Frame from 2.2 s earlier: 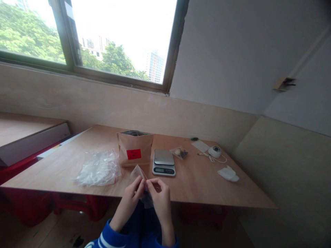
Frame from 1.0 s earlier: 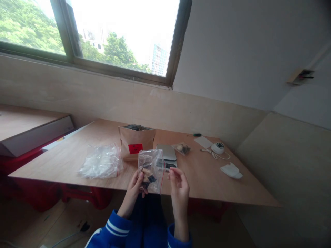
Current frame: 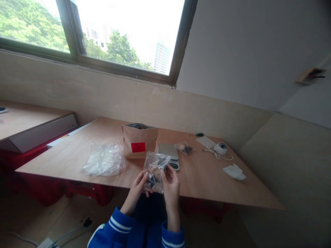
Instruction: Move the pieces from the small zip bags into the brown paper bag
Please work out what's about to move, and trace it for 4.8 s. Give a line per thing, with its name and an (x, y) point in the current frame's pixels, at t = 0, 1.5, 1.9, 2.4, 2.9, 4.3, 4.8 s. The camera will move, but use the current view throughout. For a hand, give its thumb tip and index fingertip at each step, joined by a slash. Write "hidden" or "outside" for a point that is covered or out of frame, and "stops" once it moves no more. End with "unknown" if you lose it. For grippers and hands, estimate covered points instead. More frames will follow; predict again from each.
clear zip bag: (156, 172) (133, 163) (133, 156) (140, 160) (141, 160) (115, 155) (115, 155)
bunch of dark dried pieces: (151, 182) (137, 172) (140, 166) (139, 167) (142, 165) (154, 129) hidden
left hand: (150, 174)/(151, 170) (130, 170)/(136, 163) (136, 173)/(136, 160) (137, 171)/(134, 161) (137, 171)/(137, 169) (118, 169)/(117, 168) (117, 169)/(116, 167)
right hand: (162, 170)/(165, 164) (137, 134)/(132, 128) (151, 150)/(146, 151) (141, 168)/(140, 163) (140, 167)/(140, 160) (151, 130)/(155, 127) (149, 134)/(149, 129)

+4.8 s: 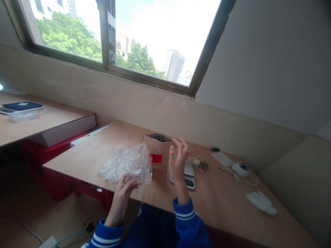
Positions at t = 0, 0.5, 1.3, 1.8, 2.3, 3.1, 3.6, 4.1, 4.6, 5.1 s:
clear zip bag: (137, 165) (159, 169) (150, 187) (122, 164) (124, 163) stops
clear zip bag: (200, 164) (200, 164) (200, 164) (200, 164) (197, 172) (189, 196) (186, 203) (172, 194) (170, 188) (169, 192)
bunch of pale and dark dried pieces: (197, 162) (197, 162) (197, 162) (197, 162) (194, 171) (186, 197) (184, 201) (172, 188) (169, 182) (168, 184)
bunch of tan and dark dried slices: (203, 166) (203, 166) (203, 166) hidden hidden (185, 208) (183, 217) hidden hidden hidden
left hand: (136, 179)/(134, 176) (149, 186)/(149, 180) (133, 177)/(138, 176) (116, 165)/(113, 160) (131, 168)/(128, 159) (176, 193)/(177, 197) (180, 202)/(175, 210) (173, 190)/(171, 196) (170, 187)/(166, 194) (169, 190)/(168, 196)
right hand: (173, 147)/(172, 140) (166, 165)/(171, 159) (155, 183)/(157, 177) (198, 166)/(198, 162) unknown

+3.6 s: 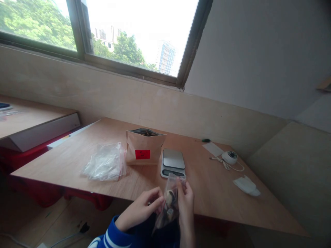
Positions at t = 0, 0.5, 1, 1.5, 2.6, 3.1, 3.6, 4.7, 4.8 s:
clear zip bag: (171, 200) (156, 192) (154, 188) (152, 194) hidden (161, 206) (157, 199) (137, 186) (132, 184)
bunch of pale and dark dried pieces: (170, 197) (158, 185) (155, 180) (153, 186) hidden (157, 211) (164, 203) (175, 166) (166, 143)
bunch of tan and dark dried slices: (168, 214) hidden hidden hidden hidden (150, 221) (152, 208) (137, 197) (129, 196)
left hand: (165, 199)/(162, 206) (159, 187)/(158, 192) (155, 184)/(152, 191) (154, 187)/(154, 193) unknown
right hand: (178, 178)/(176, 183) (169, 181)/(171, 177) (153, 191)/(153, 193) (154, 194)/(151, 197) (187, 187)/(183, 180) (153, 202)/(156, 182) (162, 193)/(163, 183) (186, 162)/(185, 159) (177, 144)/(179, 141)

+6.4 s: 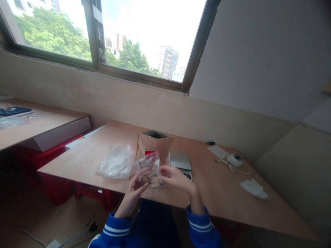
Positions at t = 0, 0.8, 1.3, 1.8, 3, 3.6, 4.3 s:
clear zip bag: (148, 170) (153, 169) (148, 171) (151, 176) (141, 169) (142, 170) (145, 172)
bunch of tan and dark dried slices: (152, 181) (149, 176) (150, 177) (148, 179) (171, 132) (159, 135) hidden
left hand: (148, 182)/(147, 169) (142, 177)/(147, 168) (146, 179)/(146, 175) (146, 179)/(146, 176) (136, 176)/(134, 173) (135, 176)/(134, 172) (138, 177)/(138, 174)
right hand: (158, 178)/(154, 172) (156, 177)/(153, 170) (152, 182)/(151, 174) (147, 181)/(145, 172) (170, 135)/(172, 129) (164, 135)/(157, 139) (171, 146)/(165, 144)

